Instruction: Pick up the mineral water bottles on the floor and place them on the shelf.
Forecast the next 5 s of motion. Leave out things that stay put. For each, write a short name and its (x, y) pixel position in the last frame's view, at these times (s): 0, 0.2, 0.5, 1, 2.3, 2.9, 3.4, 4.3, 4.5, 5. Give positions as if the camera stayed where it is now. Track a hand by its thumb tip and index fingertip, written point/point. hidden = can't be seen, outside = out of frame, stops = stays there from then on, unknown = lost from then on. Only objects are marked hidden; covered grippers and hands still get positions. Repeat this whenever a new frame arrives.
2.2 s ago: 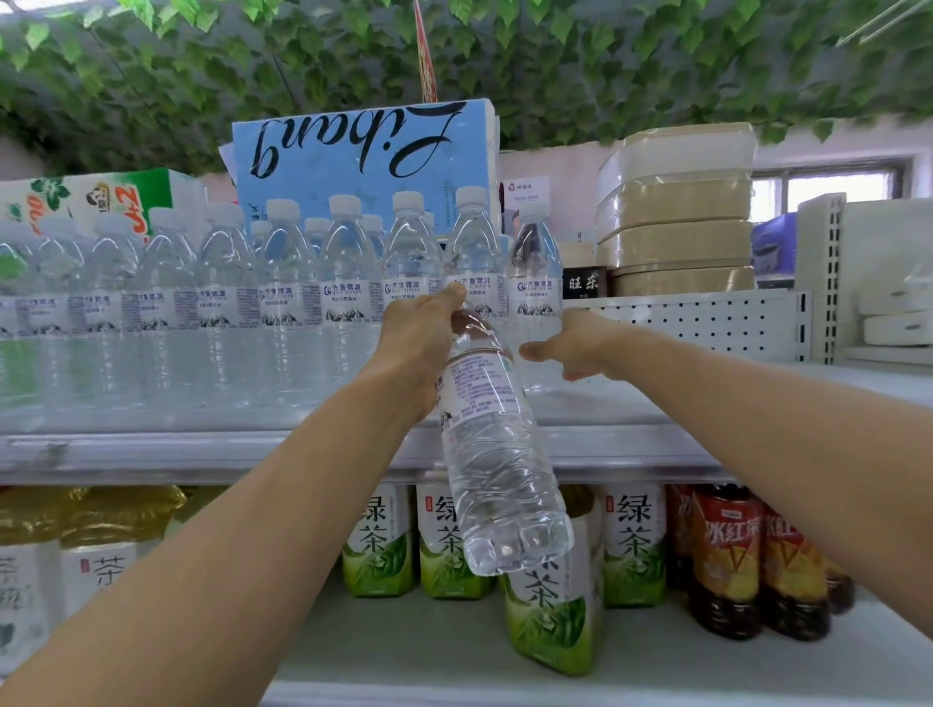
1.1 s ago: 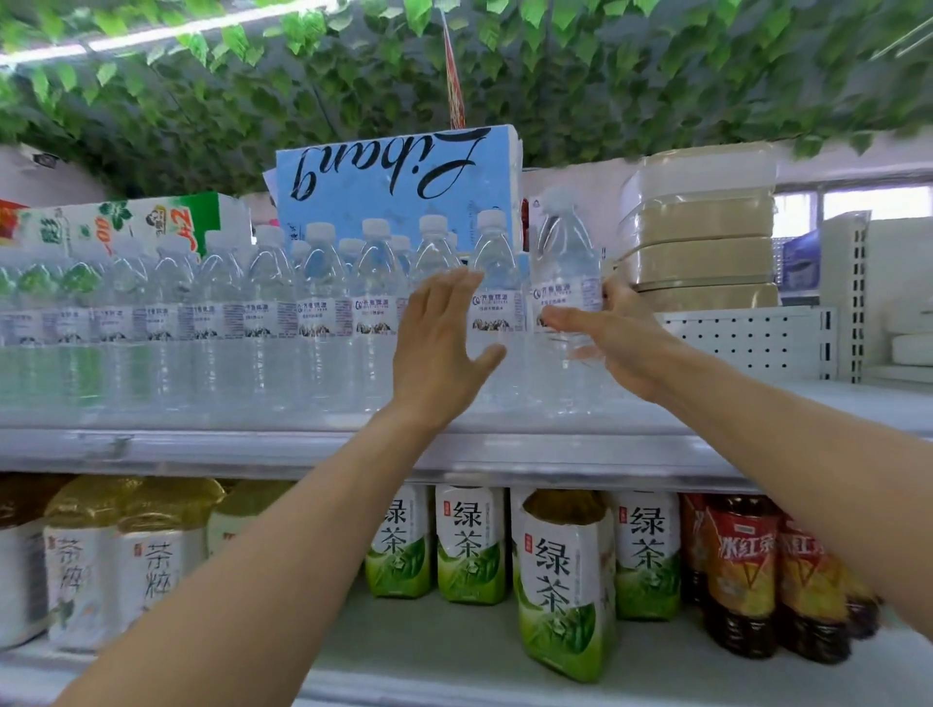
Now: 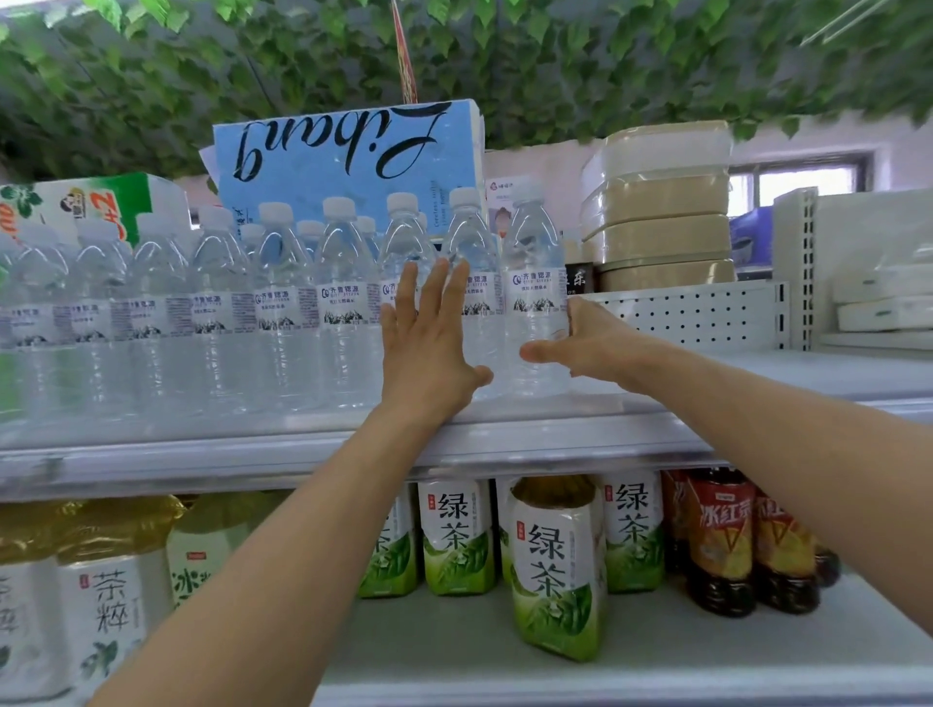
red-capped Nongfu Spring water bottle: hidden hidden hidden hidden outside outside outside outside outside (726, 228)
red-capped Nongfu Spring water bottle: hidden hidden hidden hidden outside outside outside outside outside (576, 449)
left hand: (492, 364)/(457, 256) (493, 345)/(453, 255) (496, 420)/(468, 336) outside/(633, 674) outside outside outside outside (770, 481)/(796, 551) (573, 259)/(566, 307)
right hand: (513, 350)/(536, 321) (530, 333)/(562, 293) (605, 406)/(616, 343) outside/(751, 673) outside outside outside outside outside/(916, 447) (752, 53)/(729, 102)

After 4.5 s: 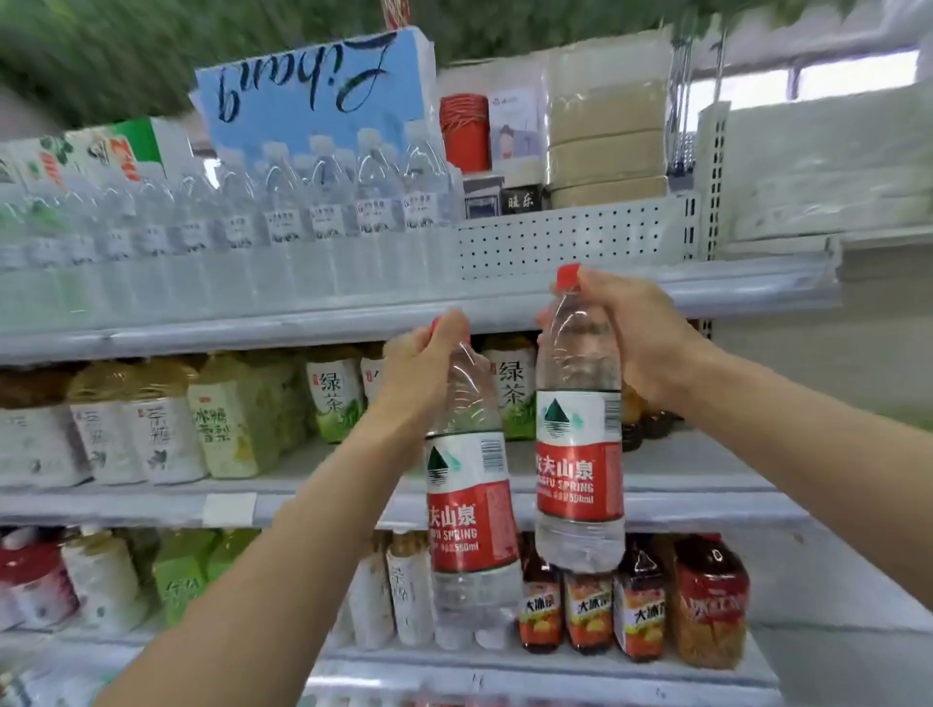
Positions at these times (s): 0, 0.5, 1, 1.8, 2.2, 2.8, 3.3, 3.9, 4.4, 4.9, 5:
red-capped Nongfu Spring water bottle: (579, 423) (491, 159) (475, 197) (464, 203) (463, 205) (410, 194) (410, 194) (410, 194) hidden hidden hidden
red-capped Nongfu Spring water bottle: (469, 488) (425, 320) (425, 317) (424, 317) (427, 318) (424, 269) (479, 176) (473, 200) (474, 201) (473, 218) (473, 218)
left hand: (459, 313)/(482, 354) (409, 185)/(419, 221) (404, 199)/(411, 224) (395, 196)/(407, 223) (397, 195)/(408, 225) (406, 134)/(401, 166) (433, 227)/(399, 176) (445, 257)/(400, 177) (444, 257)/(399, 177) (440, 262)/(408, 201) (449, 292)/(421, 230)
right hand: (575, 267)/(552, 294) (501, 24)/(490, 63) (465, 90)/(456, 121) (467, 246)/(477, 232) (466, 246)/(474, 232) (383, 256)/(401, 248) (456, 182)/(472, 162) (462, 254)/(473, 237) (460, 256)/(471, 237) (473, 249)/(486, 197) (494, 280)/(500, 228)

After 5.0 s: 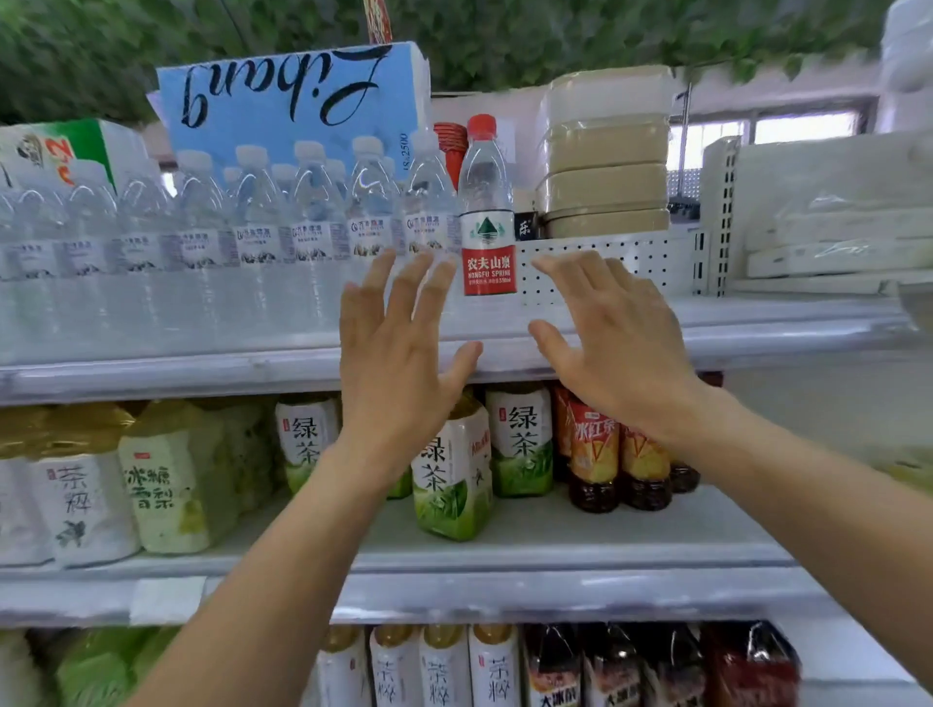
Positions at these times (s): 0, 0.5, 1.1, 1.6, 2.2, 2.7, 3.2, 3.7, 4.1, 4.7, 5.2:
red-capped Nongfu Spring water bottle: hidden hidden outside outside outside outside outside outside outside (636, 132) (572, 211)
red-capped Nongfu Spring water bottle: hidden hidden outside outside outside outside outside outside (689, 590) (494, 292) (478, 288)
left hand: (477, 336)/(442, 259) (590, 650)/(550, 561) outside outside outside outside outside outside (727, 447)/(712, 486) (509, 176)/(522, 228) (471, 188)/(482, 229)
right hand: (534, 323)/(541, 260) (669, 639)/(656, 545) outside outside outside outside outside outside (845, 424)/(788, 437) (583, 57)/(611, 83) (530, 173)/(561, 192)

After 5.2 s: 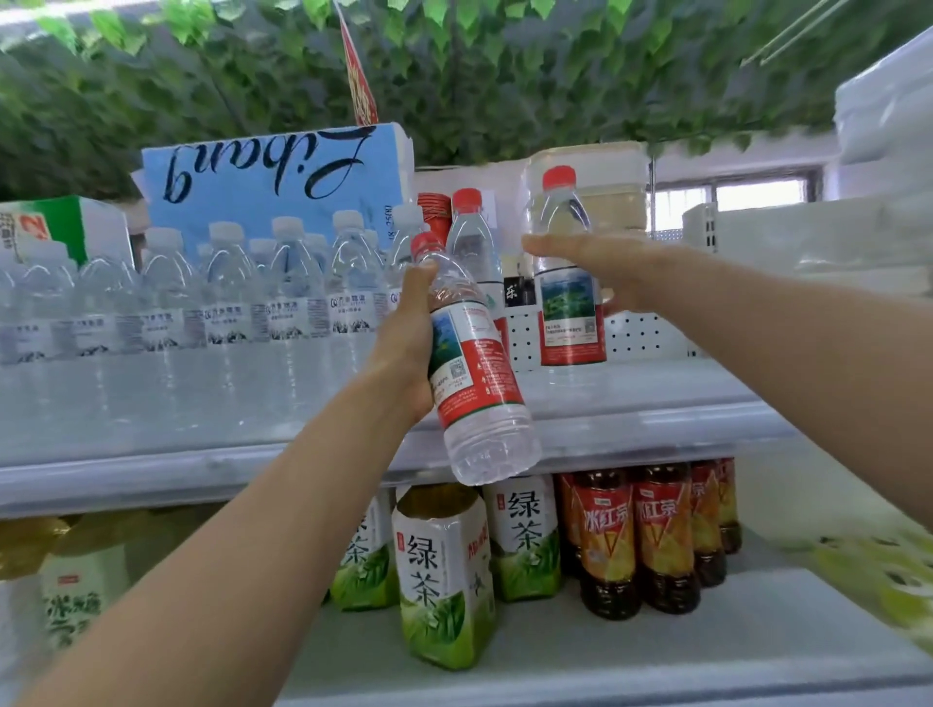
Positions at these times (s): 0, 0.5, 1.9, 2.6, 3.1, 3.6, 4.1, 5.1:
red-capped Nongfu Spring water bottle: (567, 284) (571, 287) (548, 292) (575, 276) (575, 276) (575, 276) (575, 276) hidden
red-capped Nongfu Spring water bottle: (468, 361) (471, 365) (481, 380) (474, 354) (467, 286) (480, 267) (550, 274) (536, 293)
left hand: (458, 262)/(471, 303) (448, 268)/(478, 311) (456, 277)/(475, 319) (442, 255)/(472, 293) (440, 182)/(446, 227) (482, 161)/(441, 188) (479, 279)/(446, 226) (497, 361)/(461, 264)
right hand: (519, 244)/(551, 261) (518, 338)/(551, 311) (526, 366)/(530, 344) (523, 289)/(528, 314) (499, 319)/(489, 319) (468, 357)/(493, 305) (524, 351)/(526, 320) (522, 365)/(522, 328)

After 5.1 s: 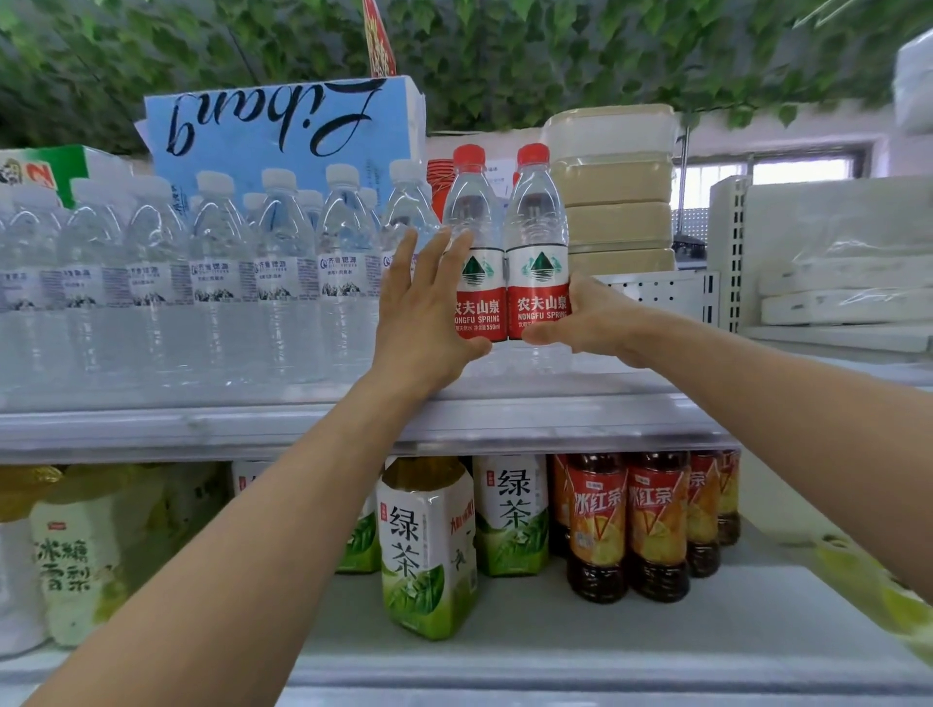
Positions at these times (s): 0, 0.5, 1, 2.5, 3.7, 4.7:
left hand: (492, 334)/(459, 226) (492, 333)/(459, 228) (489, 346)/(454, 271) outside outside outside
right hand: (518, 339)/(522, 300) (519, 336)/(520, 307) (551, 333)/(567, 273) outside outside outside

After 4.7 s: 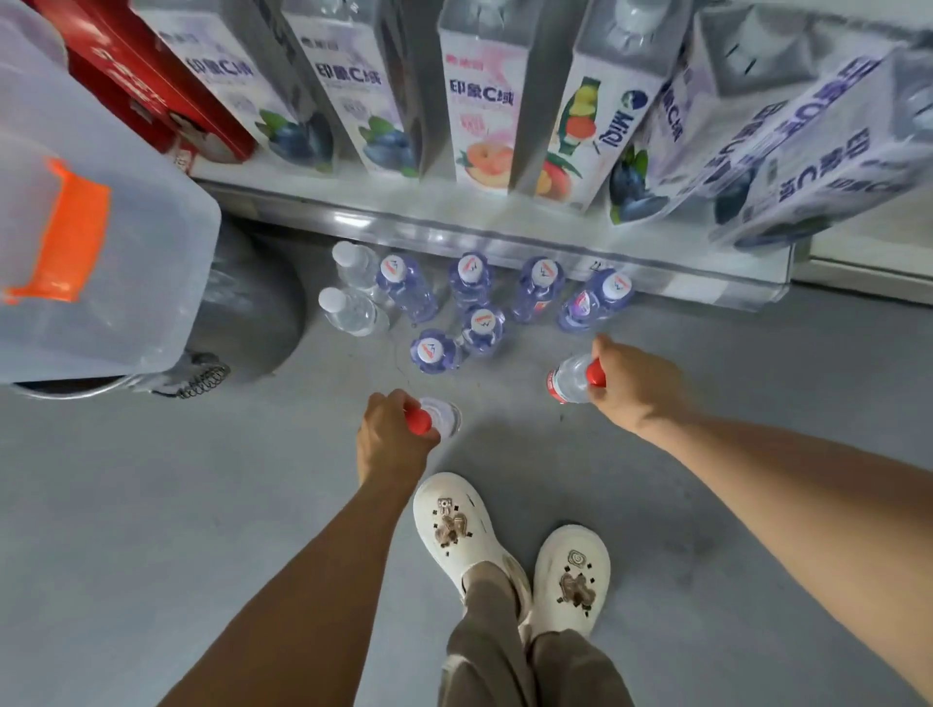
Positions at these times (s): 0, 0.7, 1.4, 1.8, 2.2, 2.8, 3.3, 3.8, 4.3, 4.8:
red-capped Nongfu Spring water bottle: (432, 420) (450, 424) (453, 426) (453, 426) (453, 426) hidden hidden hidden hidden hidden
red-capped Nongfu Spring water bottle: (577, 379) (557, 387) (557, 387) (557, 387) (557, 387) hidden hidden hidden hidden hidden
clear water bottle with white cap and pale label: (351, 311) (351, 311) (343, 318) (263, 356) hidden hidden hidden hidden hidden hidden
clear water bottle with white cap and pale label: (359, 267) (359, 267) (349, 274) (296, 265) hidden hidden hidden hidden hidden hidden
left hand: (430, 428)/(412, 409) (439, 390)/(424, 390) (333, 314)/(312, 303) (244, 350)/(210, 342) unknown
right hand: (596, 374)/(602, 355) (499, 315)/(511, 316) (351, 257)/(341, 235) (281, 247)/(286, 208) unknown

